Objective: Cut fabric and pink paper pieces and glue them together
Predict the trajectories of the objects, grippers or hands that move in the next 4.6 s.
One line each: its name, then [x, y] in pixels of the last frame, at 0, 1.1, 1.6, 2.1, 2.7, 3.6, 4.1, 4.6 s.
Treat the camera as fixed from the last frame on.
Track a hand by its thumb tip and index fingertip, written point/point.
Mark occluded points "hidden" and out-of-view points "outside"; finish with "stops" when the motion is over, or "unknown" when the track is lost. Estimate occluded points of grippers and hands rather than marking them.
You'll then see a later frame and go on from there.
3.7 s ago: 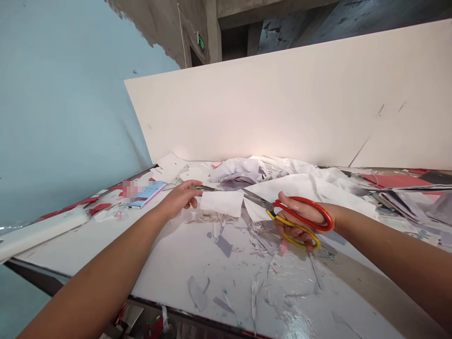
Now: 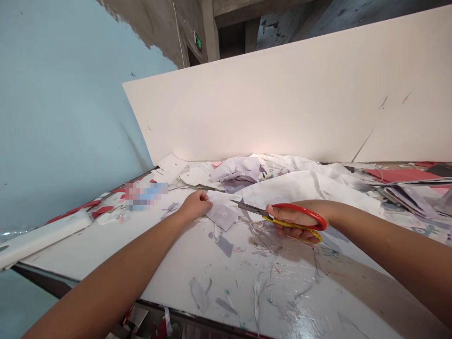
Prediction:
red and yellow scissors: [284, 218] hidden [289, 245] stops
pale lilac paper pattern piece: [222, 217] [221, 203] [217, 205] [218, 207] [221, 213] [224, 212] [223, 216] [223, 208]
left hand: [211, 204]/[206, 202] [210, 186]/[204, 186] [209, 188]/[202, 188] [210, 191]/[204, 191] [211, 203]/[208, 201] [211, 203]/[206, 203] [213, 199]/[209, 198] [208, 197]/[209, 192]
right hand: [265, 203]/[284, 238] [231, 214]/[238, 207] [228, 217]/[232, 206] [230, 212]/[235, 212] [233, 210]/[238, 209] [236, 207]/[240, 207] [235, 218]/[240, 216] [240, 221]/[244, 218]

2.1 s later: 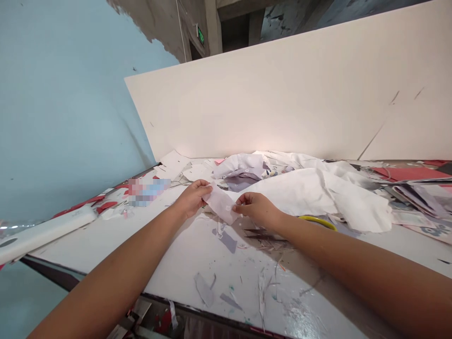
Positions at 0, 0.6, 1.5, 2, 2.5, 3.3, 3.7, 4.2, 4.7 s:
pale lilac paper pattern piece: [222, 203] [226, 209] [228, 209] [227, 213] [227, 204] [269, 181] [267, 206] [229, 206] [210, 191]
left hand: [214, 188]/[208, 187] [215, 200]/[212, 198] [215, 200]/[210, 199] [217, 195]/[213, 195] [212, 194]/[213, 188] [209, 203]/[207, 186] [209, 201]/[209, 186] stops
right hand: [234, 209]/[239, 209] [238, 207]/[243, 206] [240, 203]/[244, 203] [240, 214]/[245, 213] [245, 218]/[249, 215] [271, 161]/[276, 166] [256, 181]/[263, 183] unknown

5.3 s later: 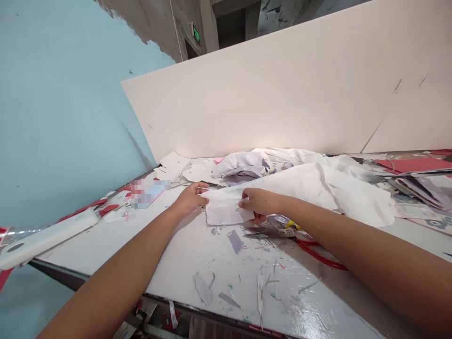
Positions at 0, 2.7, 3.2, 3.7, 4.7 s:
red and yellow scissors: [298, 236] hidden [407, 201] outside [442, 231]
pale lilac paper pattern piece: [227, 208] [238, 210] hidden hidden hidden
white fabric sheet: [301, 187] [297, 190] [306, 187] [321, 185] [318, 184]
left hand: [209, 201]/[208, 188] [232, 201]/[238, 192] [280, 201]/[278, 169] [283, 198]/[284, 180] [305, 215]/[295, 211]

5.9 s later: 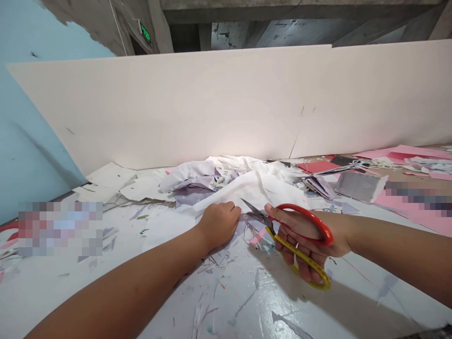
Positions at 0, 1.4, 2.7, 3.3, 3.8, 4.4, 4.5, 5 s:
red and yellow scissors: [288, 235] [281, 242] [281, 245] [285, 245] [283, 243] [273, 233] stops
right hand: [266, 200]/[285, 251] [258, 210]/[276, 248] [264, 218]/[276, 248] [263, 209]/[271, 250] [264, 207]/[274, 253] [254, 204]/[263, 244] [254, 206]/[262, 245] [255, 209]/[264, 241]

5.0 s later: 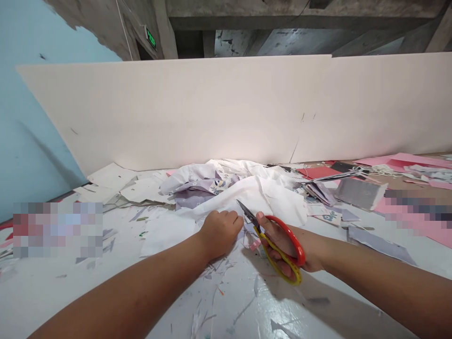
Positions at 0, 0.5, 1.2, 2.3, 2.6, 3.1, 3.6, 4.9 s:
red and yellow scissors: [273, 239] [275, 240] [289, 220] [281, 216] [276, 220] [257, 234] [254, 237] [241, 222]
white fabric sheet: [249, 194] [249, 194] [246, 193] [234, 197] [231, 199] [208, 206] [189, 218] [163, 229]
left hand: [235, 227]/[234, 229] [235, 228]/[234, 228] [228, 222]/[233, 226] [218, 229]/[222, 234] [218, 236]/[221, 238] [183, 218]/[187, 219] [180, 243]/[187, 245] [182, 265]/[186, 263]
right hand: [255, 214]/[264, 246] [259, 211]/[259, 246] [275, 202]/[284, 236] [272, 224]/[280, 233] [264, 215]/[282, 233] [247, 197]/[249, 252] [241, 209]/[255, 257] [224, 205]/[243, 240]

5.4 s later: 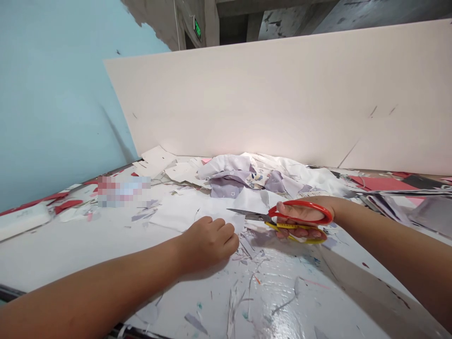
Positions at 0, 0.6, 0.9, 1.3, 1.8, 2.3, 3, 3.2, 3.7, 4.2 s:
red and yellow scissors: [290, 218] [290, 220] [290, 220] [290, 222] [280, 218] [279, 219] [278, 221] [278, 220] [277, 216] [270, 215]
white fabric sheet: [208, 208] [208, 208] [207, 208] [204, 208] [203, 208] [202, 208] [202, 208] stops
left hand: [227, 245]/[226, 245] [226, 243]/[225, 245] [225, 242]/[225, 246] [225, 244]/[224, 250] [226, 247]/[226, 251] [225, 248]/[226, 252] [227, 250]/[226, 255] [227, 251]/[225, 257] stops
right hand: [272, 202]/[283, 240] [274, 209]/[288, 240] [277, 216]/[296, 237] [269, 217]/[291, 243] [261, 208]/[289, 235] [262, 216]/[286, 237] [263, 223]/[289, 237] [261, 225]/[285, 234] [256, 213]/[284, 239] [250, 214]/[281, 237]

